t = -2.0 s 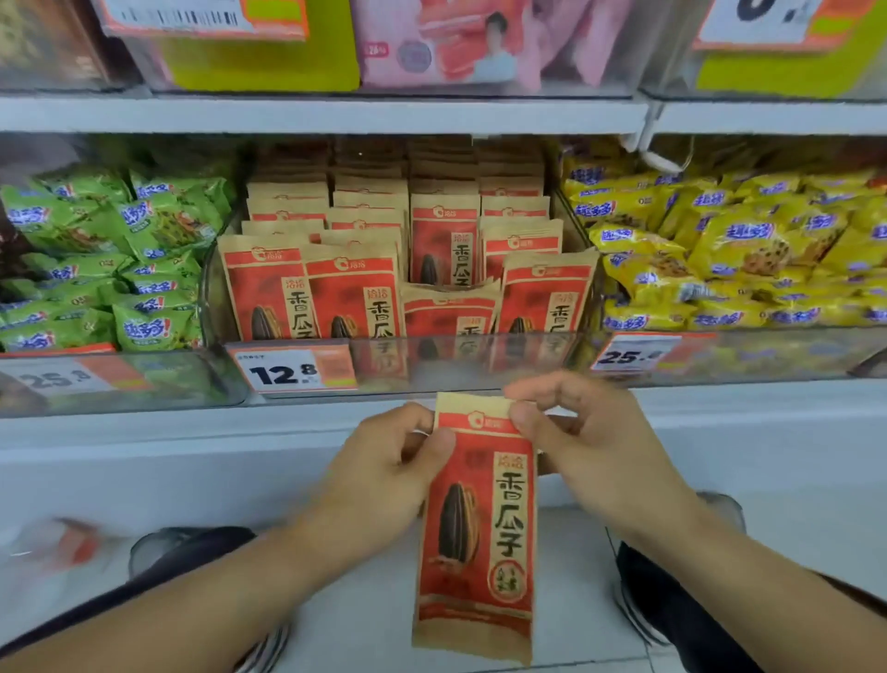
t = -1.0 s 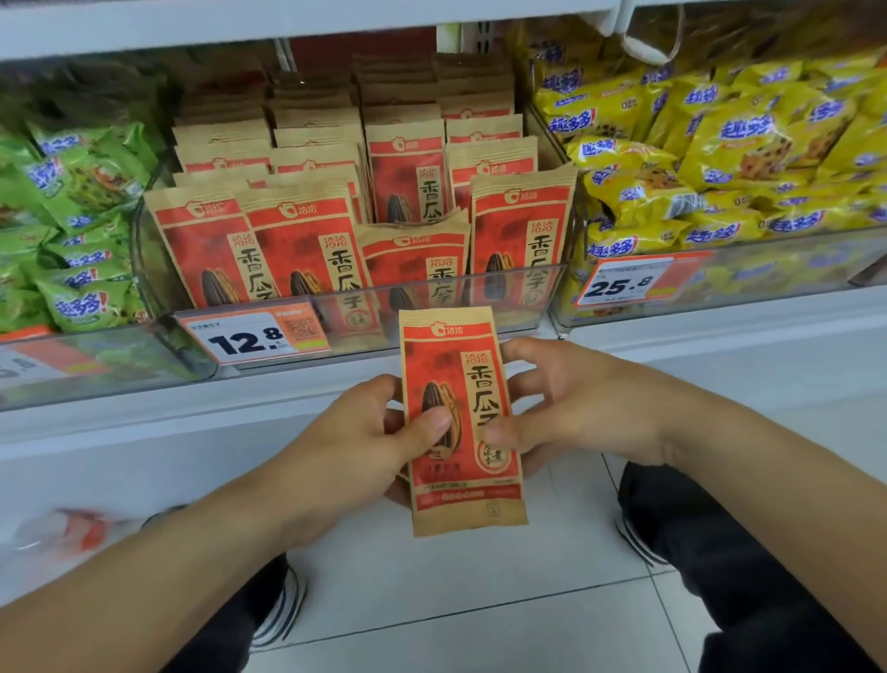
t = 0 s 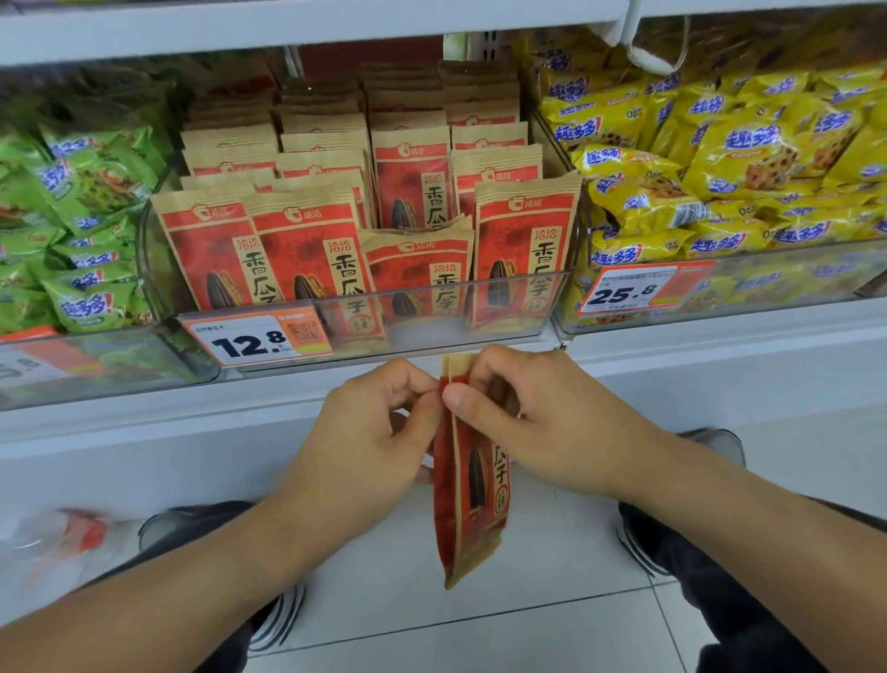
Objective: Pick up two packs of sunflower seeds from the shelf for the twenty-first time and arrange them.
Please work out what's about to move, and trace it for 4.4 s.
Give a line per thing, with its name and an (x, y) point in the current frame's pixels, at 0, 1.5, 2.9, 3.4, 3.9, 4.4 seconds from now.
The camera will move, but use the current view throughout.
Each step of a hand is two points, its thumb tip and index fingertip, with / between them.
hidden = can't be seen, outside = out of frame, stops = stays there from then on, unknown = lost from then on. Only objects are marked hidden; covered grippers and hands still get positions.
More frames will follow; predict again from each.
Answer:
red and tan sunflower seed pack: (471, 469) (472, 419) (442, 422) (447, 436) (454, 457) (456, 451)
left hand: (434, 396)/(446, 415) (457, 466)/(447, 492) (407, 371)/(414, 407) (453, 372)/(444, 353) (431, 377)/(443, 393) (470, 428)/(443, 441)
right hand: (443, 387)/(471, 411) (453, 509)/(488, 503) (479, 382)/(497, 359) (458, 400)/(477, 380) (457, 412)/(452, 397) (463, 395)/(466, 385)

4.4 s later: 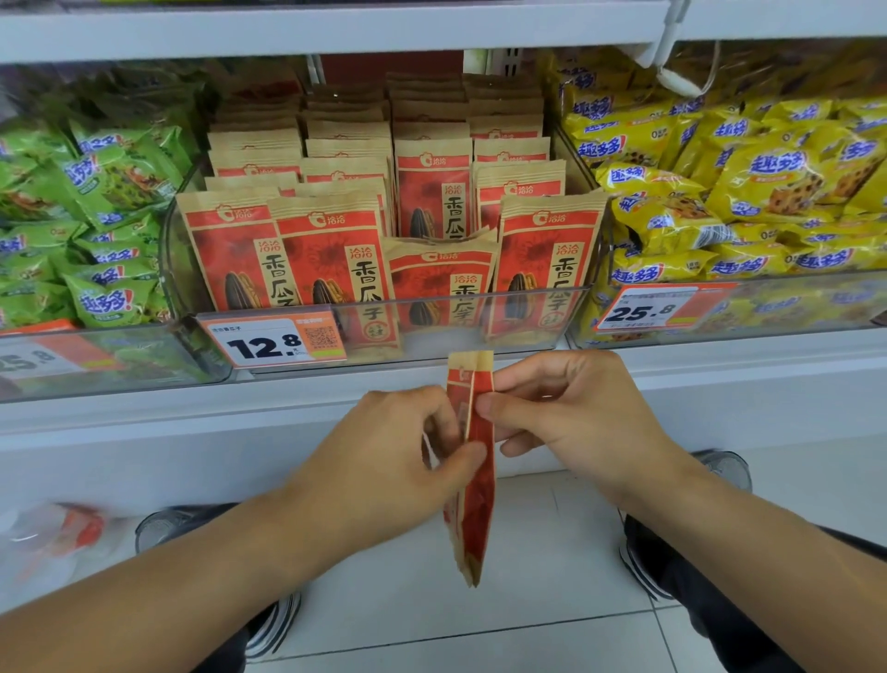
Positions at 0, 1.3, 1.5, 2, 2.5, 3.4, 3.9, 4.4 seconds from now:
red and tan sunflower seed pack: (471, 465) (450, 433) (448, 433) (443, 443) (427, 452) (452, 450) (440, 496) (445, 476)
left hand: (486, 441)/(458, 454) (471, 493)/(460, 462) (468, 498)/(454, 462) (466, 541)/(433, 462) (455, 457)/(441, 446) (431, 412)/(431, 355) (431, 390)/(410, 326) (464, 417)/(419, 304)
right hand: (479, 407)/(483, 398) (477, 483)/(483, 480) (474, 486)/(480, 483) (462, 503)/(471, 498) (455, 514)/(461, 509) (476, 416)/(505, 407) (455, 423)/(446, 421) (479, 391)/(478, 399)

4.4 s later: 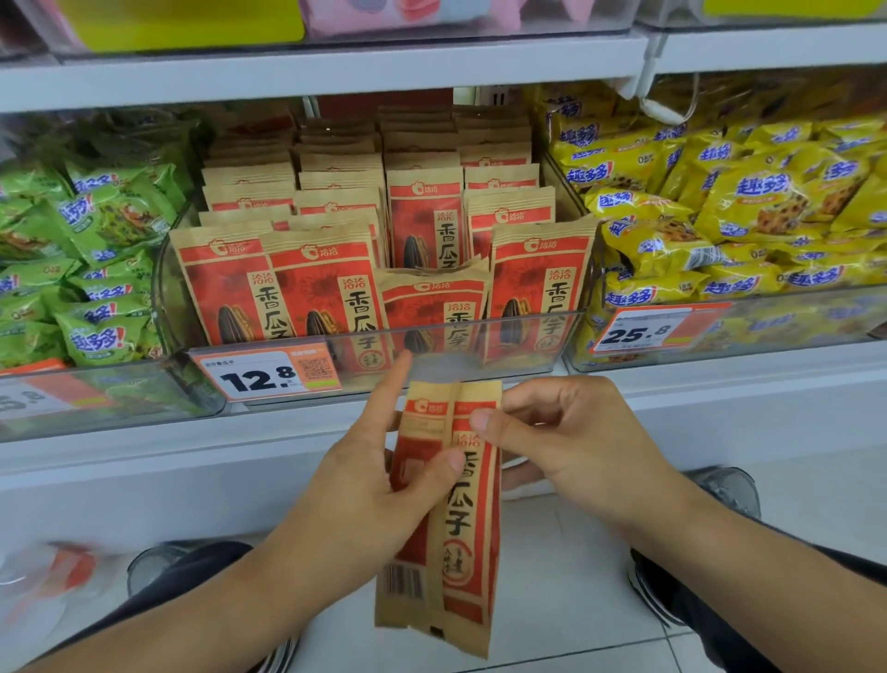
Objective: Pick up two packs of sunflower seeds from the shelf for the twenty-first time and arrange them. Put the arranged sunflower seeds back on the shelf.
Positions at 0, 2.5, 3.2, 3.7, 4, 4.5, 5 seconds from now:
red and tan sunflower seed pack: (443, 511) (503, 124) (404, 232) (413, 232) (412, 253) (422, 254) (422, 254)
left hand: (461, 450)/(413, 333) (406, 309)/(400, 244) (390, 292)/(398, 263) (402, 287)/(364, 213) (407, 288)/(388, 214) (415, 287)/(404, 276) (399, 282)/(388, 255)
right hand: (476, 421)/(475, 428) (561, 169)/(596, 125) (445, 210)/(416, 198) (439, 208)/(435, 210) (426, 243)/(426, 250) (435, 204)/(425, 136) (445, 143)/(439, 142)

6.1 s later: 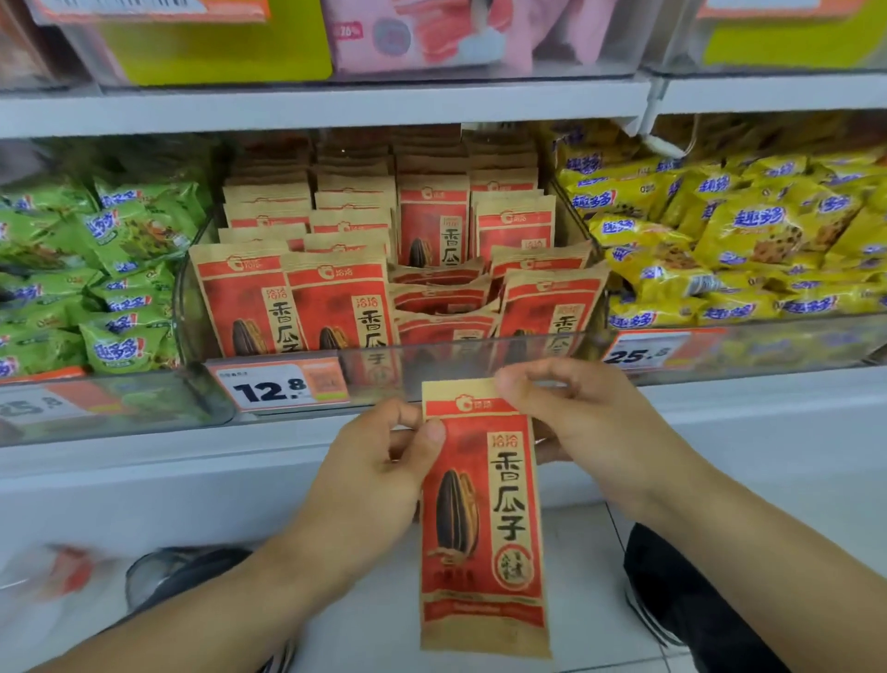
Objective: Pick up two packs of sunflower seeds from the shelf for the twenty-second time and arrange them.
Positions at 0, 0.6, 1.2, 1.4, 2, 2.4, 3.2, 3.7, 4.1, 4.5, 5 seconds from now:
red and tan sunflower seed pack: (481, 513) (480, 472) (476, 526) (480, 521) (472, 510) (463, 532) (471, 505) (471, 502) (472, 503) (462, 510) (454, 482)
left hand: (441, 417)/(445, 433) (467, 473)/(469, 452) (470, 505)/(487, 535) (479, 528)/(484, 520) (422, 453)/(433, 473) (444, 467)/(446, 491) (459, 553)/(443, 574) (468, 532)/(459, 562) (473, 529)/(461, 544) (438, 490)/(441, 497) (415, 457)/(430, 451)
right hand: (496, 378)/(490, 384) (498, 427)/(486, 418) (507, 544)/(490, 493) (514, 550)/(490, 489) (495, 521)/(481, 465) (451, 440)/(480, 473) (488, 432)/(487, 456) (471, 568)/(505, 595) (485, 560)/(500, 583) (438, 562)/(473, 577) (490, 455)/(498, 437)

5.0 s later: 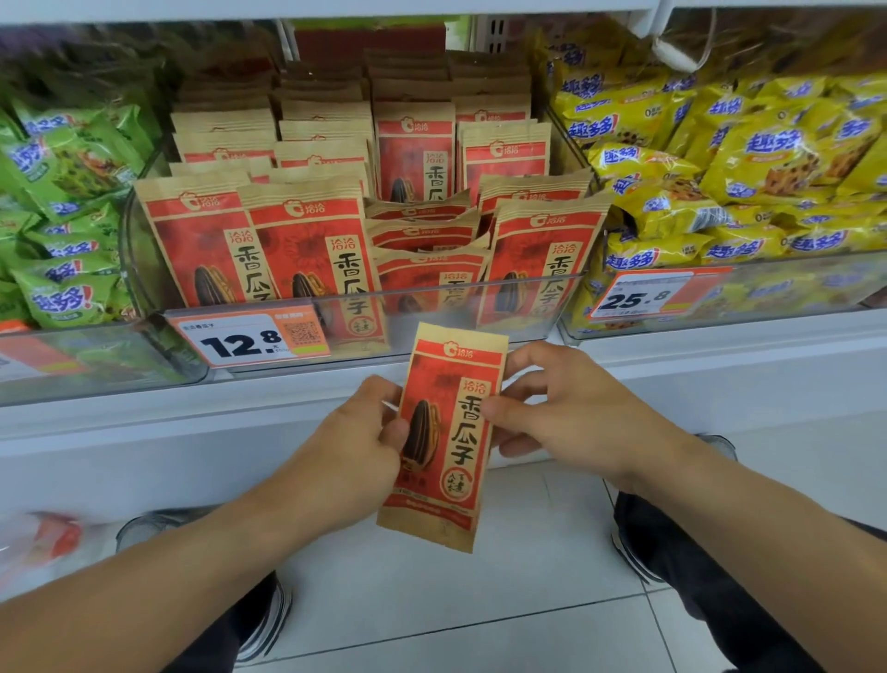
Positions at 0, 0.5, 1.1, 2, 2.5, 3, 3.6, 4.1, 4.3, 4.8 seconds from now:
red and tan sunflower seed pack: (443, 434) (436, 472) (445, 472) (464, 431) (467, 448) (471, 437) (434, 460) (444, 493) (453, 482) (469, 449)
left hand: (402, 411)/(418, 405) (450, 382)/(455, 372) (454, 378)/(447, 423) (469, 405)/(462, 417) (464, 410)/(479, 435) (442, 435)/(474, 425) (463, 405)/(449, 378) (443, 392)/(461, 396) (462, 401)/(438, 330) (502, 508)/(448, 336)
right hand: (480, 406)/(489, 388) (451, 406)/(456, 411) (452, 406)/(458, 404) (468, 492)/(466, 501) (453, 490)/(474, 505) (507, 384)/(531, 355) (472, 388)/(489, 415) (464, 394)/(476, 421) (475, 385)/(483, 413) (496, 369)/(500, 363)

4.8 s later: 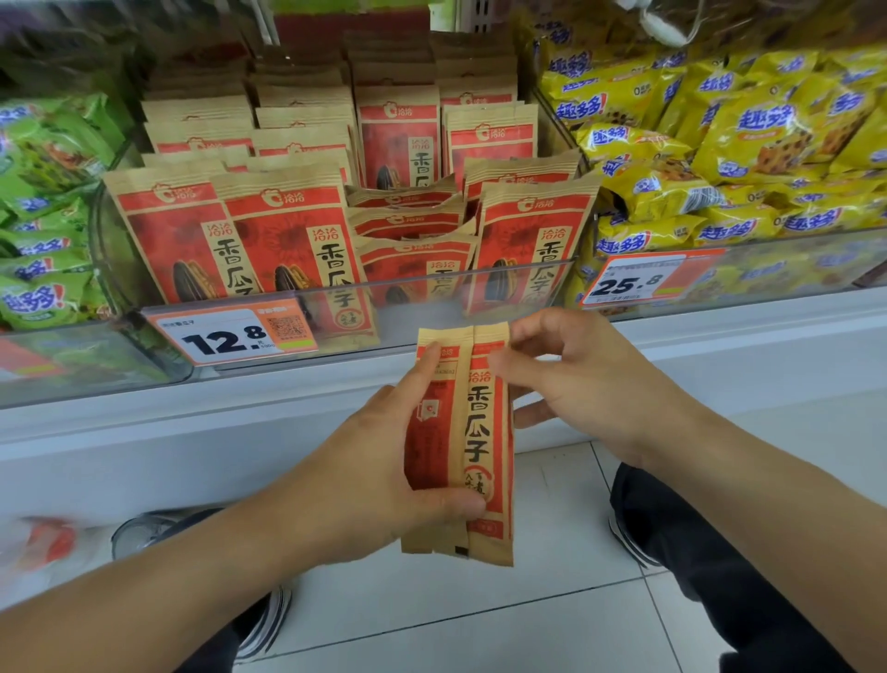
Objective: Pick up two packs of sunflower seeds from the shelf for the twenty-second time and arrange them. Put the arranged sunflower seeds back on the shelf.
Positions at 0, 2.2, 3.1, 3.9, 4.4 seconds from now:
red and tan sunflower seed pack: (462, 441) (458, 51) (394, 149) (410, 203) (418, 204)
left hand: (495, 500)/(437, 327) (397, 244)/(343, 163) (374, 231)/(325, 158) (402, 216)/(368, 195) (409, 254)/(375, 233)
right hand: (487, 359)/(491, 352) (518, 52)/outside (398, 114)/(381, 103) (414, 192)/(398, 192) (425, 130)/(399, 65)

